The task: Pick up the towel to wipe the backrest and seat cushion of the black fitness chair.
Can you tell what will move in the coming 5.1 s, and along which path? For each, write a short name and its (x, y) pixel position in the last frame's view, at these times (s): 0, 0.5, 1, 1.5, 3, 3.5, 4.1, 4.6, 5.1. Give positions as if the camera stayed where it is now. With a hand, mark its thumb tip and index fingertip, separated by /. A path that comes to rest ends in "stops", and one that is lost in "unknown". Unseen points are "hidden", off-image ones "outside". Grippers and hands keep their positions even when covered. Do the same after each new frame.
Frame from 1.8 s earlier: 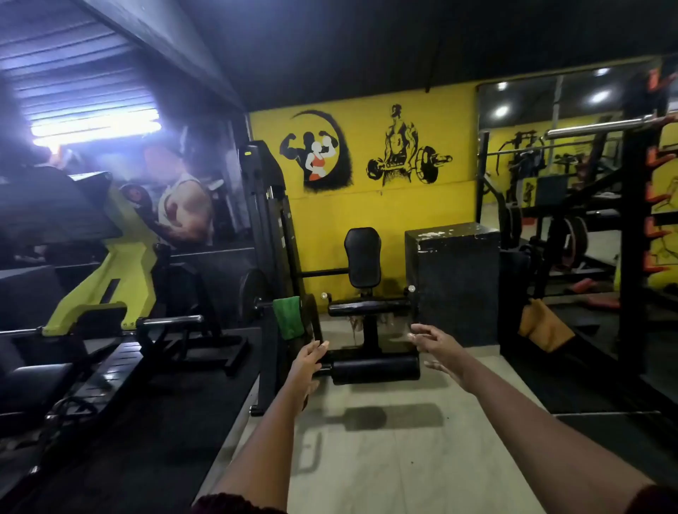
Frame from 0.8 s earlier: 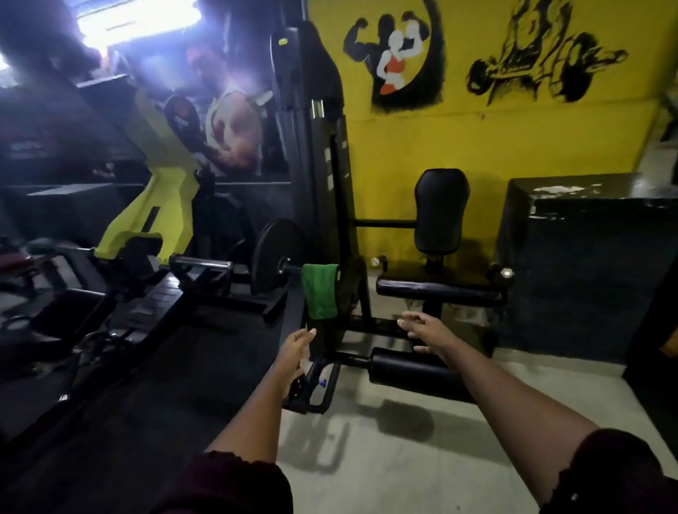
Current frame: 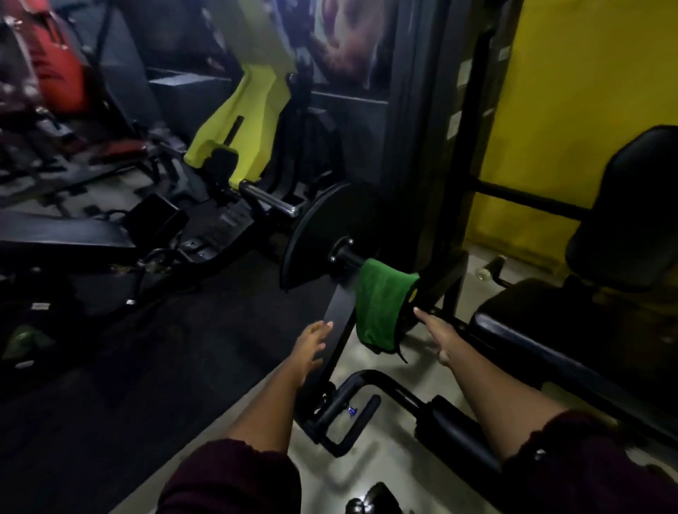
green towel: (381, 303) (383, 297) (458, 354) outside outside outside outside outside outside
left hand: (331, 323)/(326, 323) (324, 325)/(322, 327) (385, 388)/(384, 381) outside outside/(671, 293) outside outside outside/(664, 241) outside/(643, 254)
right hand: (414, 308)/(425, 318) (383, 309)/(397, 320) (482, 364)/(480, 357) outside outside outside outside outside outside

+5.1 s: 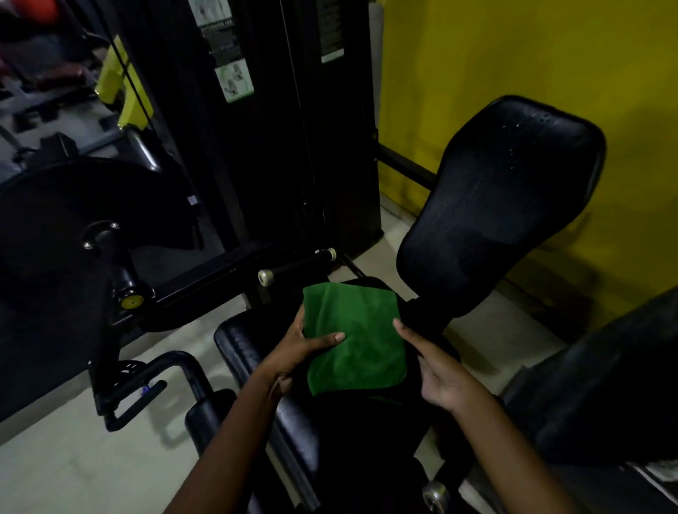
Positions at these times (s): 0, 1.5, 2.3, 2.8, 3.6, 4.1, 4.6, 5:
green towel: (354, 337) (518, 149) (530, 145) (552, 153) (541, 218) (517, 198) (497, 149) (528, 173)
left hand: (349, 341)/(337, 300) (426, 148)/(428, 152) (448, 142)/(462, 152) (457, 161)/(444, 142) (457, 162)/(444, 143) (450, 160)/(443, 144) (446, 159)/(444, 152) (445, 171)/(440, 153)
right hand: (391, 328)/(377, 325) (485, 172)/(480, 144) (479, 161)/(484, 118) (499, 163)/(519, 115) (506, 247)/(501, 197) (479, 218)/(471, 173) (460, 168)/(457, 131) (493, 188)/(481, 147)

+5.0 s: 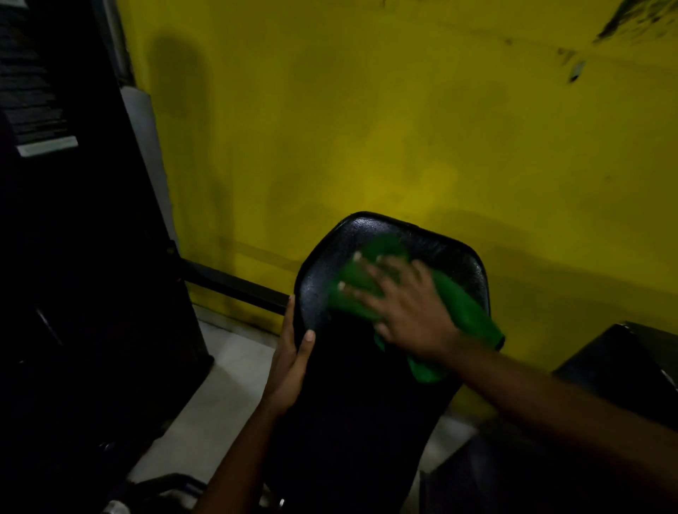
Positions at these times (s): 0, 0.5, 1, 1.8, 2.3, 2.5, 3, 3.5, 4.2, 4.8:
green towel: (415, 305) (403, 414) (403, 361) (350, 372) (405, 384) (391, 406) (354, 477) (325, 440) (360, 470) (400, 371)
left hand: (313, 327)/(292, 292) (325, 350)/(292, 308) (311, 370)/(288, 330) (283, 388)/(266, 347) (290, 403)/(282, 365) (289, 408)/(281, 371) (278, 407)/(279, 376) (242, 404)/(260, 380) (285, 420)/(275, 388) (292, 351)/(271, 323)
right hand: (376, 327)/(347, 277) (379, 472)/(347, 412) (359, 397)/(344, 340) (308, 407)/(287, 355) (372, 415)/(351, 371) (362, 447)/(348, 396) (331, 474)/(306, 453) (282, 467)/(271, 427) (335, 509)/(318, 474) (374, 396)/(342, 350)

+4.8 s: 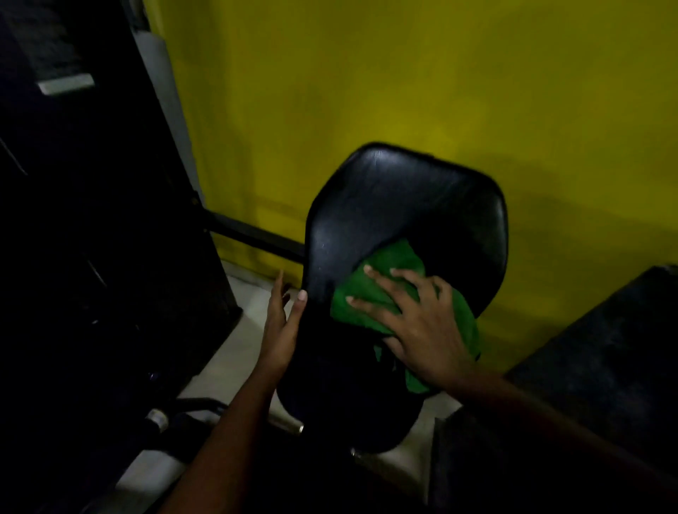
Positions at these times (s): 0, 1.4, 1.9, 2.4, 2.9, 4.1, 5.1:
green towel: (408, 307) (463, 302) (447, 245) (427, 269) (372, 312) (389, 310) (389, 380)
left hand: (303, 289)/(285, 264) (337, 252)/(302, 219) (330, 252)/(302, 221) (325, 261)/(302, 231) (302, 300)/(290, 273) (300, 323)/(304, 303) (308, 349)/(298, 320)
right hand: (382, 332)/(350, 285) (470, 261)/(518, 241) (387, 253)/(402, 190) (388, 273)/(364, 222) (335, 339)/(309, 297) (352, 324)/(336, 278) (359, 402)/(350, 373)

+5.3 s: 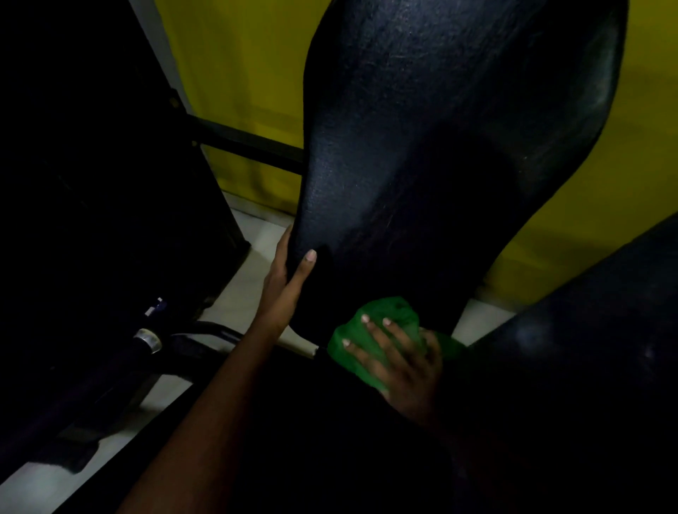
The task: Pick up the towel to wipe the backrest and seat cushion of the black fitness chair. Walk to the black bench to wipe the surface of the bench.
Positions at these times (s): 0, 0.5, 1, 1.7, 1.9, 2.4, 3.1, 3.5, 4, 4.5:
green towel: (387, 339) (432, 228) (388, 345) (422, 497) outside hidden hidden hidden hidden hidden
left hand: (315, 250)/(302, 220) (302, 242)/(298, 221) (310, 245)/(301, 223) outside/(194, 470) outside unknown
right hand: (370, 356)/(352, 330) (375, 263)/(348, 205) (340, 363)/(327, 356) (367, 507)/(321, 445) outside unknown

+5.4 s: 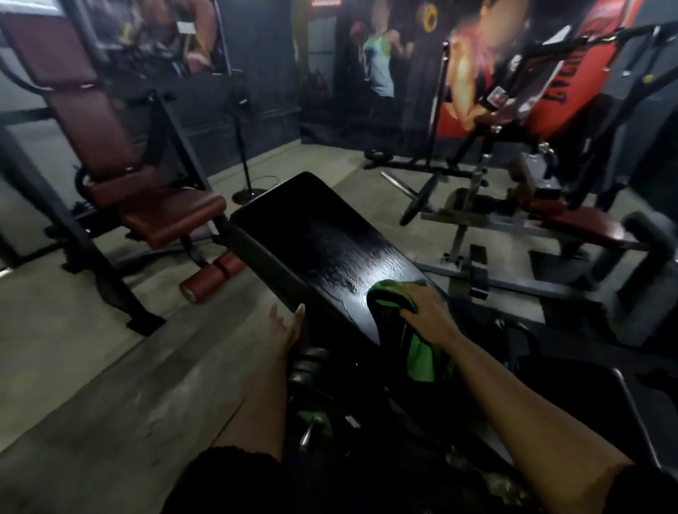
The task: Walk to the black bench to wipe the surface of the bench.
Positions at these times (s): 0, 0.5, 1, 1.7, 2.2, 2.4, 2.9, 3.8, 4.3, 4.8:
green towel: (411, 329) (397, 270) (331, 216) (304, 210) (331, 202) (322, 247) (368, 236) (320, 216) (384, 242) (338, 272)
right hand: (398, 314)/(389, 291) (388, 258)/(383, 241) (321, 216)/(307, 201) (293, 217)/(282, 203) (313, 198)/(314, 186) (299, 255)/(290, 234) (353, 233)/(355, 219) (301, 212)/(298, 196) (375, 236)/(384, 232) (320, 264)/(322, 250)

